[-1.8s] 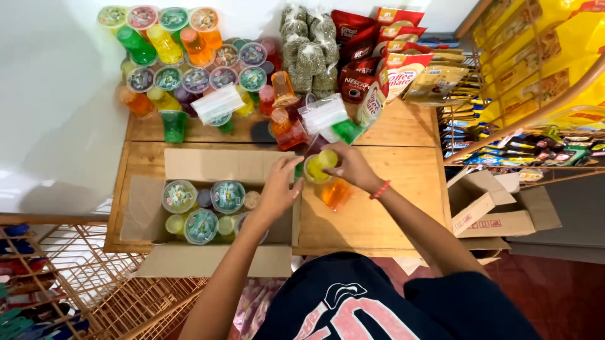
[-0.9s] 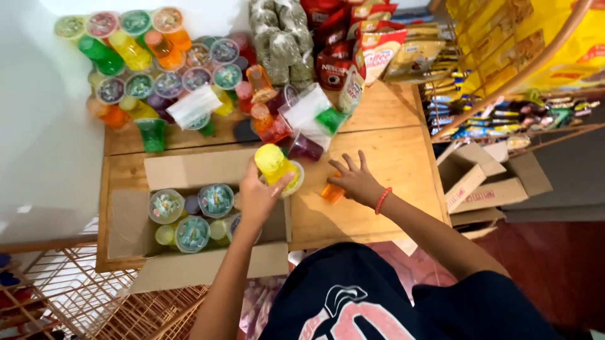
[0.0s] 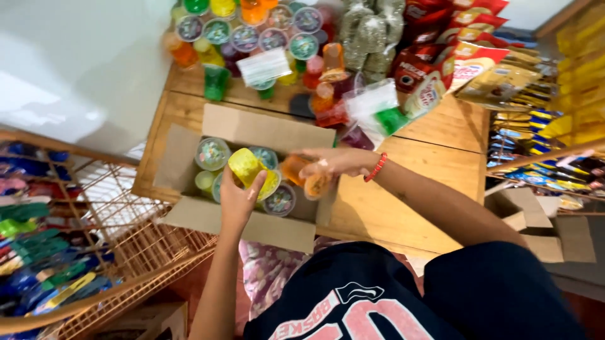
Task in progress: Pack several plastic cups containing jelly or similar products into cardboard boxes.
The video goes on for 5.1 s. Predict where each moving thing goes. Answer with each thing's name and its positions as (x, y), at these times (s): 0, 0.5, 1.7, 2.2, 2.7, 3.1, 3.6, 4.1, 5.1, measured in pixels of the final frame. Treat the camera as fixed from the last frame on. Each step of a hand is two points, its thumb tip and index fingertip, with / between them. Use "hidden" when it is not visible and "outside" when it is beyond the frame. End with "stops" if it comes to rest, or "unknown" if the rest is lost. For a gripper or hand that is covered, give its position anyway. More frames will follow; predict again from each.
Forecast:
yellow jelly cup: (252, 172) (254, 178) (260, 180) (298, 191) (303, 191) (308, 189) (305, 192) (303, 197) (301, 205)
left hand: (264, 173)/(247, 159) (267, 178)/(249, 166) (272, 183)/(251, 166) (304, 201)/(277, 160) (286, 215)/(286, 180) (284, 216)/(284, 177) (280, 224)/(285, 184) (279, 218)/(282, 181) (290, 203)/(274, 172)
right hand: (299, 172)/(290, 154) (304, 194)/(285, 158) (303, 189)/(275, 161) (295, 197)/(280, 175) (302, 183)/(296, 173) (305, 179)/(313, 171) (303, 185)/(307, 171) (299, 203)/(291, 189) (306, 181)/(286, 168)

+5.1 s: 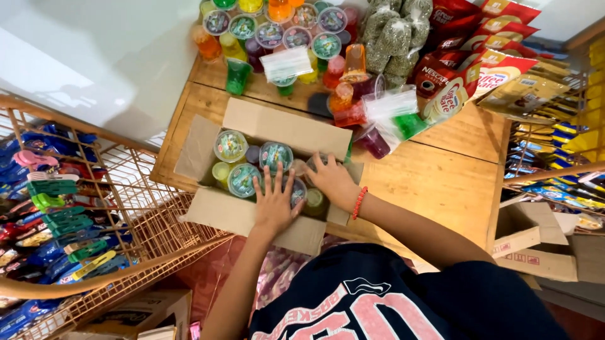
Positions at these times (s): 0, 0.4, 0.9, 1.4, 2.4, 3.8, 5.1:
clear packet of white straws: (390, 104) (390, 104) (394, 109) (392, 114) (258, 154) hidden hidden
left hand: (304, 201)/(291, 169) (303, 201)/(291, 171) (335, 178)/(330, 149) (340, 163)/(342, 136) (254, 160)/(245, 148) (213, 218)/(196, 196) (267, 176)/(258, 156)
right hand: (321, 181)/(303, 166) (325, 190)/(307, 168) (401, 118)/(406, 107) (407, 118)/(409, 105) (273, 167)/(271, 153) (277, 221)/(258, 212) (327, 185)/(331, 165)

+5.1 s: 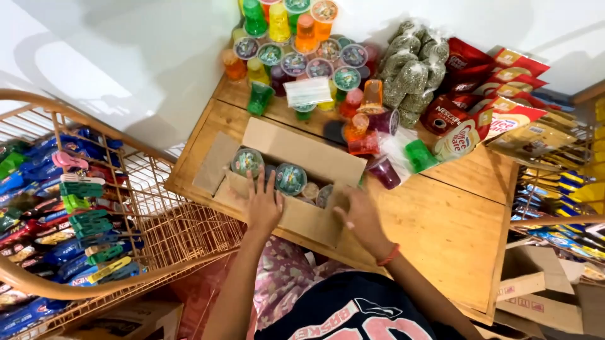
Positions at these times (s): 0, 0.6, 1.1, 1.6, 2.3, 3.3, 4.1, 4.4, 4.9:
cardboard box with red print: (282, 184) (281, 182) (284, 188) (286, 195) (283, 198) (284, 201) (284, 200) (281, 197) (279, 215)
left hand: (277, 193)/(271, 173) (218, 181)/(180, 168) (244, 188)/(237, 175) (255, 187)/(245, 180) (242, 192)/(213, 166) (237, 186)/(234, 173) (259, 167)/(258, 154) (256, 166)/(257, 155) (237, 204)/(229, 191)
right hand: (337, 208)/(342, 188) (317, 207)/(331, 192) (320, 207)/(356, 179) (325, 220)/(326, 209) (303, 203)/(301, 190) (301, 201)/(303, 194) (301, 242)/(298, 195) (299, 239)/(299, 197) (315, 224)/(324, 194)

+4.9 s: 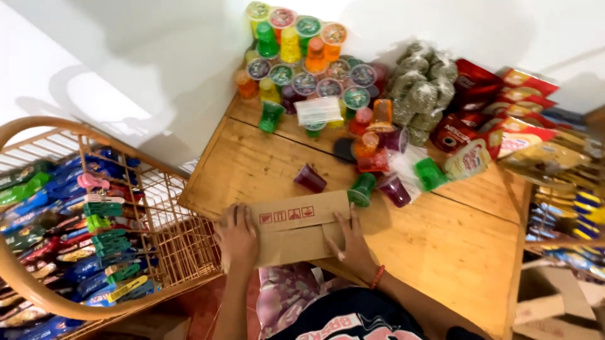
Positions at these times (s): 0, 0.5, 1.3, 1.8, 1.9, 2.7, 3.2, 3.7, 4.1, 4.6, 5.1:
cardboard box with red print: (291, 229) (260, 226) (244, 219) (222, 204) (218, 203) (222, 201) (221, 167) (211, 158) (232, 164) (221, 150) (221, 150)
purple jelly cup: (310, 178) (310, 178) (310, 178) (310, 178) (310, 178) (327, 154) (350, 177) stops
green jelly cup: (362, 189) (362, 189) (362, 189) (362, 189) (362, 189) (362, 189) (362, 189) (362, 189) (362, 189) (362, 202) (356, 186)
left hand: (251, 217)/(243, 204) (283, 261)/(266, 233) (277, 244)/(263, 221) (253, 226)/(241, 204) (250, 226)/(237, 203) (249, 222)/(236, 202) (244, 189)/(235, 168) (239, 176)/(228, 157) (235, 180)/(224, 155) (370, 205)/(381, 194) (380, 249)/(395, 245)
right hand: (328, 240)/(338, 211) (301, 191)/(296, 180) (257, 154)/(259, 150) (249, 159)/(249, 143) (248, 159)/(247, 141) (247, 152)/(259, 149) (264, 154)/(253, 130) (251, 138)/(241, 117) (280, 169)/(268, 158) (388, 210)/(385, 200) (432, 269)/(430, 261)

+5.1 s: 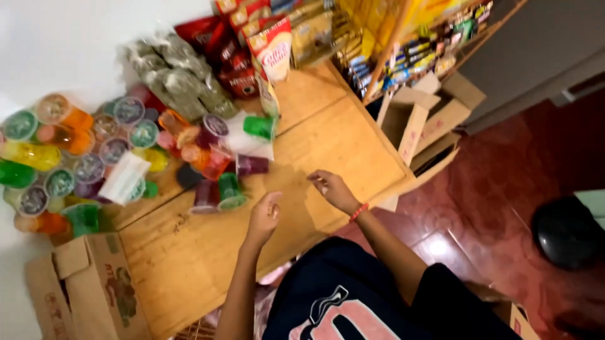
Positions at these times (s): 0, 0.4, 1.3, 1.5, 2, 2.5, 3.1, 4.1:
cardboard box with red print: (405, 121) (405, 121) (405, 121) (405, 121) (396, 140) (401, 141) (439, 137) (301, 192)
left hand: (274, 210)/(280, 196) (265, 229)/(274, 212) (356, 192)/(362, 186) (382, 177)/(387, 170) (388, 168)/(391, 162) (393, 167)/(396, 161) (402, 165)/(406, 159) (265, 233)/(253, 222)
right hand: (315, 183)/(310, 179) (305, 191)/(300, 189) (411, 175)/(406, 169) (420, 163)/(416, 159) (399, 163)/(394, 156) (395, 168)/(395, 164) (458, 154)/(453, 147) (359, 190)/(351, 186)

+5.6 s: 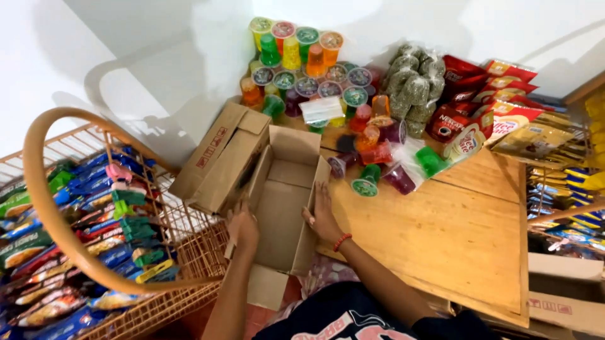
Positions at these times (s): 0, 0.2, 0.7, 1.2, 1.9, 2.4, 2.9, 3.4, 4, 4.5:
cardboard box with red print: (282, 208) (281, 204) (281, 199) (283, 198) (283, 198) (283, 198) (283, 198) (286, 193) (280, 188) (279, 186)
purple jelly cup: (342, 163) (342, 163) (342, 163) (345, 155) (371, 147) (279, 198) (246, 219) (242, 229) (249, 218) (248, 217)
left hand: (249, 211)/(244, 192) (250, 211)/(246, 189) (250, 192)/(250, 180) (277, 185)/(281, 174) (312, 202)/(319, 195) (263, 186)/(261, 174) (255, 221)/(241, 206) (240, 251)/(222, 221) (242, 232)/(235, 211) (318, 196)/(324, 186)
right hand: (305, 210)/(319, 182) (304, 205)/(320, 179) (326, 184)/(330, 171) (344, 157)/(348, 156) (389, 144)/(390, 146) (307, 194)/(301, 190) (249, 239)/(241, 215) (251, 239)/(240, 222) (257, 224)/(253, 207) (357, 176)/(355, 160)

